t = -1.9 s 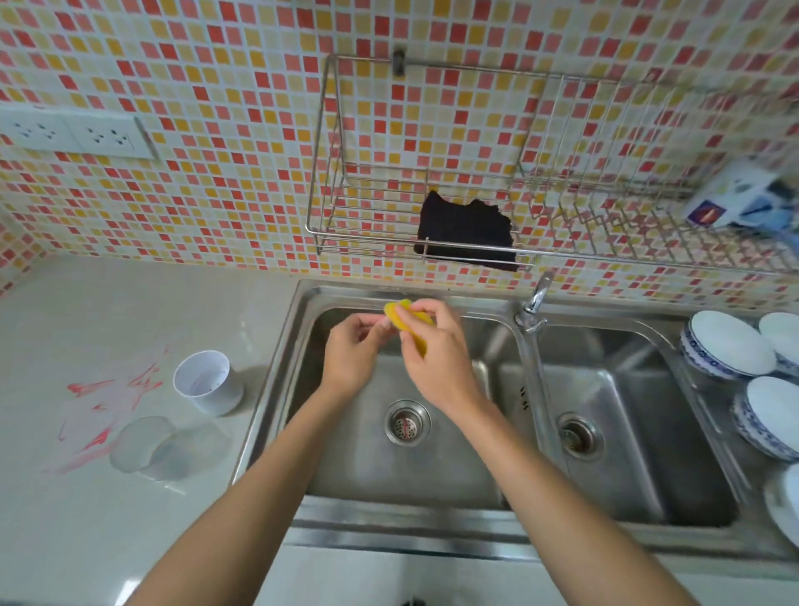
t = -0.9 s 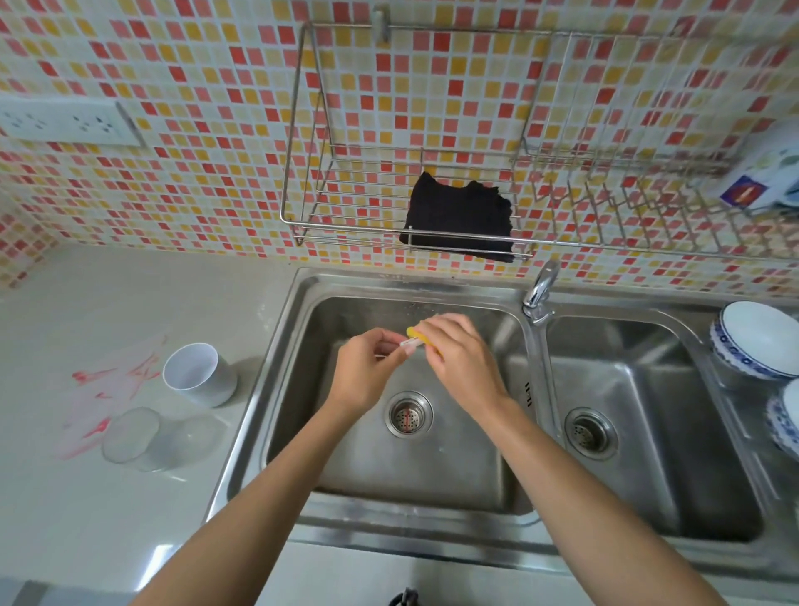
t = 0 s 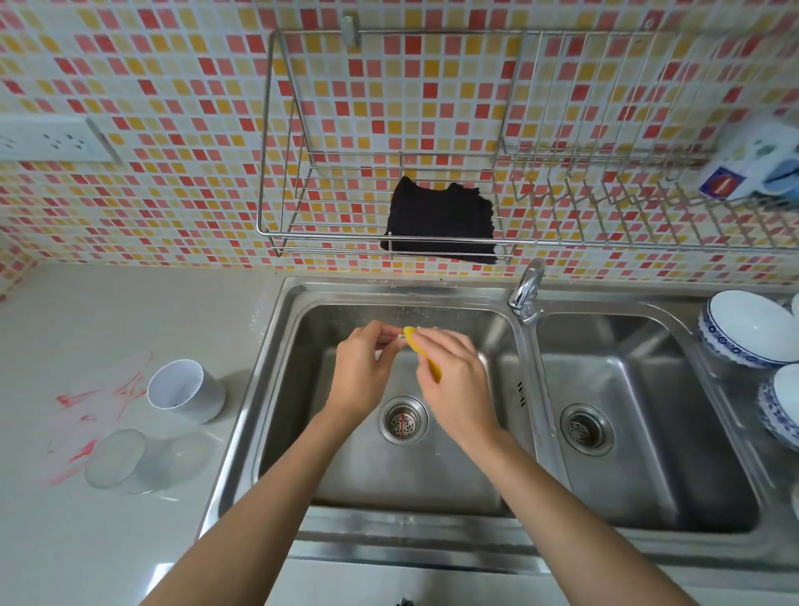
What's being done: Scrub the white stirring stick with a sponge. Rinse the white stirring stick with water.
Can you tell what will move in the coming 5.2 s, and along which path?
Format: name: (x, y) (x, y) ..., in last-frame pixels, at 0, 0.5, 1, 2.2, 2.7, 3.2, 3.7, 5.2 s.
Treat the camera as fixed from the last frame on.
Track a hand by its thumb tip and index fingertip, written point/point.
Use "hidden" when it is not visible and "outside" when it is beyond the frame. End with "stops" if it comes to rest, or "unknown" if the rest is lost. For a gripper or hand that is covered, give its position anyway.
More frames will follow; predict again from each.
yellow and green sponge: (421, 350) (431, 355) (440, 352) (465, 347) (463, 346) (507, 358) (520, 337) (519, 385)
white stirring stick: (401, 337) (408, 338) (420, 353) (452, 356) (446, 348) (474, 352) (519, 337) (503, 336)
left hand: (401, 337)/(396, 335) (411, 336)/(407, 334) (420, 355)/(424, 344) (443, 349)/(445, 361) (438, 343)/(442, 349) (450, 339)/(454, 362) (506, 329)/(507, 328) (489, 329)/(491, 321)
right hand: (430, 355)/(417, 328) (432, 361)/(425, 331) (438, 357)/(428, 337) (471, 355)/(461, 340) (466, 355)/(459, 331) (504, 364)/(505, 340) (518, 348)/(535, 303) (523, 375)/(519, 356)

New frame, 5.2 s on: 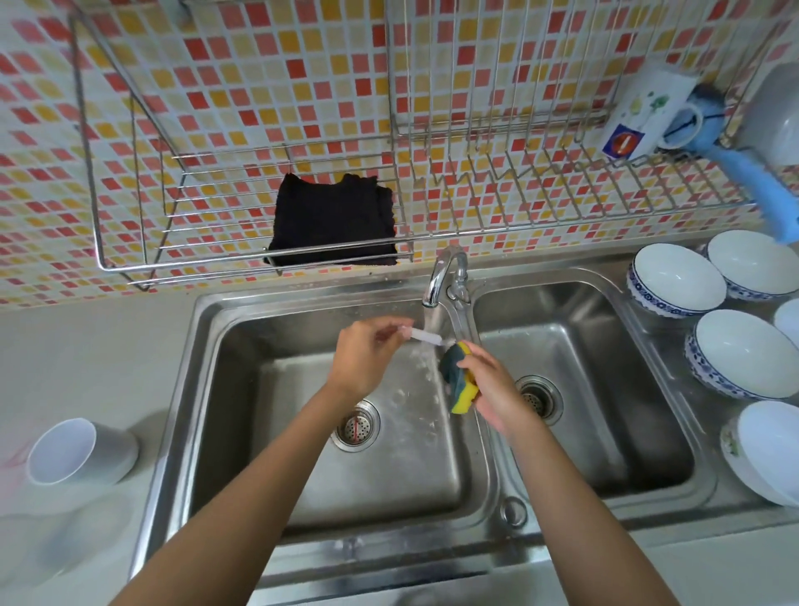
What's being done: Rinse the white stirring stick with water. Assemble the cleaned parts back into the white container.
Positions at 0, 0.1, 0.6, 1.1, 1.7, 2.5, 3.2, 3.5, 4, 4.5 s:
yellow and green sponge: (457, 377) (447, 374) (435, 369) (447, 359) (463, 317) (294, 337) (201, 214) (220, 222) stops
white stirring stick: (424, 336) (400, 341) (292, 415) (304, 414) (304, 396) (244, 422) (40, 412) (17, 454) (38, 460) (54, 452)
left hand: (408, 331)/(410, 322) (382, 337)/(384, 328) (275, 419)/(276, 414) (288, 417)/(289, 412) (298, 405)/(295, 398) (234, 427)/(232, 420) (12, 409)/(24, 399) outside/(5, 438) (21, 448)/(33, 438) (49, 446)/(60, 435)
right hand: (458, 368)/(453, 347) (445, 365)/(440, 348) (427, 347)/(419, 348) (443, 334)/(435, 336) (461, 291)/(456, 291) (287, 337)/(290, 291) (178, 207)/(216, 220) (81, 363)/(78, 345) (46, 515)/(76, 435) (45, 507)/(77, 431)

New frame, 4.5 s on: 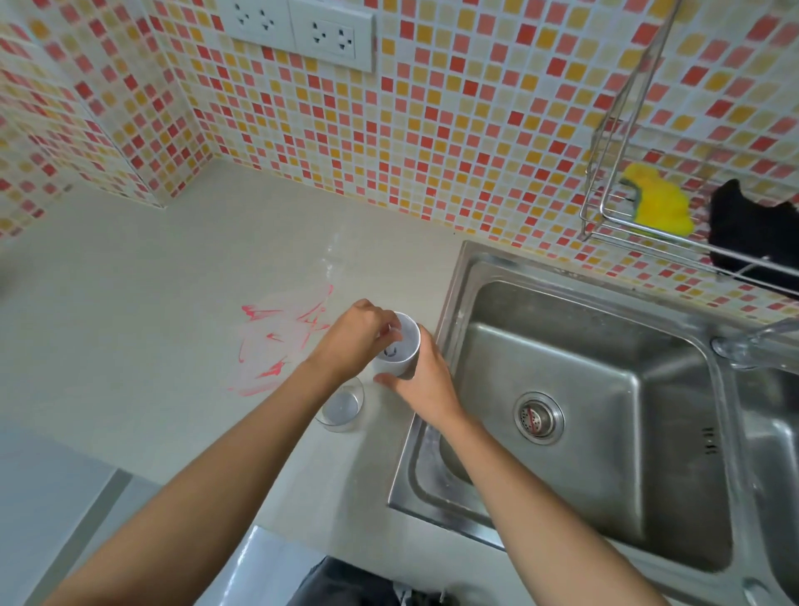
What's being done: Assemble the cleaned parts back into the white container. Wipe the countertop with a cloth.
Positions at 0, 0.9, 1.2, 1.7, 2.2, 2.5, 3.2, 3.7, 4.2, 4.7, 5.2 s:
white stirring stick: (393, 335) (376, 363) hidden hidden hidden hidden hidden hidden hidden hidden hidden
white container top: (397, 346) (411, 361) (375, 347) (380, 345) (380, 347) (379, 350) (382, 346) (382, 346) (382, 346) (382, 346) (390, 344)
clear container base: (341, 405) (361, 372) (365, 372) (370, 374) (367, 376) (380, 373) stops
black cloth: (757, 237) (757, 237) (757, 237) (757, 237) (757, 237) (757, 237) (757, 237) (791, 249) (742, 204) (572, 336) (394, 445)
left hand: (397, 329)/(396, 322) (373, 399)/(348, 351) (392, 388)/(379, 349) (393, 384)/(377, 335) (389, 386)/(374, 341) (357, 390)/(357, 332) (507, 305)/(518, 254) (652, 263)/(683, 193) (624, 293)/(672, 206) (420, 386)/(378, 308) (392, 386)/(386, 325)
right hand: (373, 376)/(403, 324) (413, 395)/(400, 332) (364, 374)/(365, 307) (352, 369)/(384, 307) (354, 369)/(384, 316) (371, 346)/(412, 298) (668, 279)/(683, 251) (707, 224)/(736, 215) (773, 215)/(777, 198) (620, 327)/(608, 302) (374, 446)/(379, 426)

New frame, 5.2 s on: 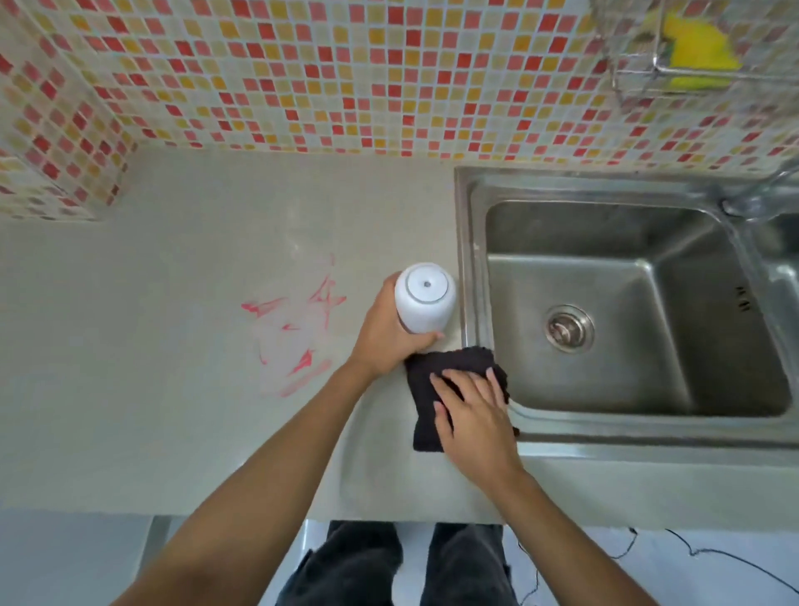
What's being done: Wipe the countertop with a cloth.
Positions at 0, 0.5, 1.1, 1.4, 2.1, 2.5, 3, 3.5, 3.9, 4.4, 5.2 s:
white container top: (424, 296) (166, 248) (107, 251) (118, 222) (125, 217) (111, 204) (80, 191) (100, 202) (170, 187) (185, 213) (275, 252)
clear container base: (421, 326) (207, 274) (156, 273) (167, 247) (169, 244) (160, 231) (134, 219) (155, 230) (215, 216) (229, 242) (300, 281)
black cloth: (454, 397) (316, 400) (312, 416) (321, 244) (358, 220) (348, 311) (261, 384) (300, 272) (400, 249) (347, 417) (445, 364)
left hand: (441, 338)/(414, 277) (225, 278)/(163, 231) (166, 278)/(97, 236) (176, 250)/(106, 214) (180, 247)/(112, 205) (171, 233)/(99, 190) (145, 220)/(64, 178) (161, 226)/(96, 197) (221, 218)/(164, 185) (235, 240)/(180, 209) (315, 285)/(264, 239)
right hand: (441, 404)/(436, 383) (261, 419)/(257, 378) (246, 425)/(255, 380) (259, 242)/(271, 215) (302, 210)/(318, 187) (287, 297)/(302, 265) (197, 396)/(204, 351) (242, 268)/(256, 238) (343, 236)/(356, 209) (290, 439)/(289, 392) (389, 366)/(397, 327)

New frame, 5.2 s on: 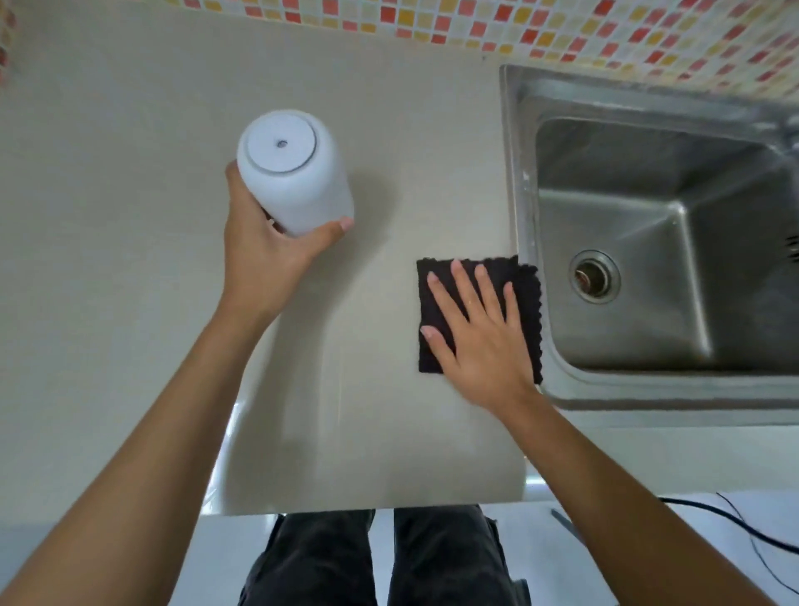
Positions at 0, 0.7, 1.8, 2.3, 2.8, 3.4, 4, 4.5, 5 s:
white container top: (291, 165) (318, 182) (320, 183) (318, 192) stops
clear container base: (322, 212) (332, 224) (330, 228) (322, 226) stops
black cloth: (479, 319) (415, 363) (437, 302) (436, 282) (446, 298) outside outside outside outside
left hand: (348, 219)/(267, 145) (362, 228)/(292, 162) (362, 237)/(300, 169) (350, 285)/(309, 255) (421, 300)/(400, 289) outside outside outside outside
right hand: (431, 325)/(438, 276) (369, 386)/(366, 332) (386, 299)/(400, 253) (405, 268)/(418, 218) (423, 262)/(442, 234) outside outside outside outside

